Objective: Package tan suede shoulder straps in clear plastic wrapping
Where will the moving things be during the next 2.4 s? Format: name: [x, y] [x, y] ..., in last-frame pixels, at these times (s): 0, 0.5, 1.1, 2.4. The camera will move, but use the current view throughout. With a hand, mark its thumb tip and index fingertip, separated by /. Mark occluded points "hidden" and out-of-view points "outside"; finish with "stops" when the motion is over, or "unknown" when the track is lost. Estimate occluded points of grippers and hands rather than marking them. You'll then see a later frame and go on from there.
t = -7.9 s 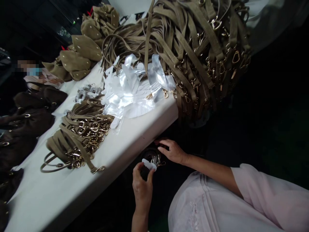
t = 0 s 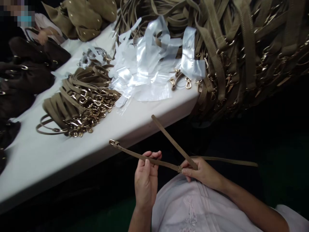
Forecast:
short tan suede strap with gold buckle and clasp: [146, 159] [154, 164] [144, 172] [158, 164]
left hand: [148, 159]/[149, 152] [129, 154]/[131, 149] [126, 156]/[131, 150] [175, 166]/[178, 162]
right hand: [180, 170]/[181, 173] [183, 174]/[184, 177] [182, 167]/[179, 162] [183, 158]/[176, 158]

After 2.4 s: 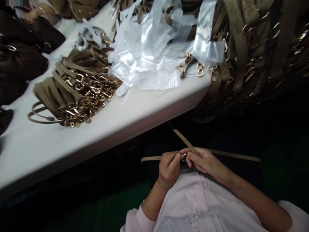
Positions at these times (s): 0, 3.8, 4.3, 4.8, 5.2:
short tan suede strap with gold buckle and clasp: [159, 158] hidden hidden [138, 158] [127, 156]
long tan suede strap: [202, 153] [186, 153] [179, 150] [165, 156] [148, 144]
right hand: [188, 153]/[180, 152] [301, 142]/[299, 144] outside [241, 126]/[234, 123] [207, 139]/[204, 139]

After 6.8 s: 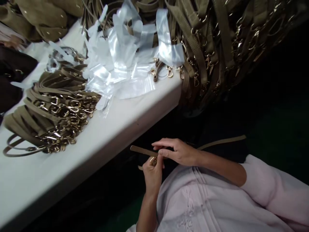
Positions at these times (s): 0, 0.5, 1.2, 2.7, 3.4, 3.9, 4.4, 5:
short tan suede strap with gold buckle and clasp: [149, 164] [150, 165] hidden [156, 159] [158, 158] [159, 158] [154, 167] [156, 168]
long tan suede strap: [191, 151] [199, 146] [199, 148] [186, 156] [180, 153] [179, 153] [192, 142] [201, 143]
left hand: [161, 154]/[162, 167] [159, 155]/[157, 146] unknown
right hand: [157, 152]/[150, 145] [171, 148]/[174, 153] [171, 152]/[174, 158] [172, 153]/[167, 155] [175, 153]/[170, 153] [175, 153]/[170, 153] [169, 153]/[168, 148] [175, 146]/[176, 147]

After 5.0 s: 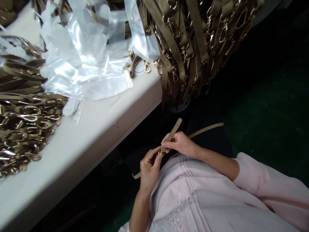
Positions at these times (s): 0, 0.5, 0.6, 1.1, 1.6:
short tan suede strap with gold buckle and clasp: [144, 170] [143, 172] [143, 172] [148, 180] [151, 181]
long tan suede strap: [186, 138] [175, 137] [174, 135] [172, 137] [171, 136]
right hand: [161, 145]/[163, 145] [160, 153]/[157, 156] [162, 154]/[157, 156] [166, 158]/[161, 159] [169, 162]/[165, 167]

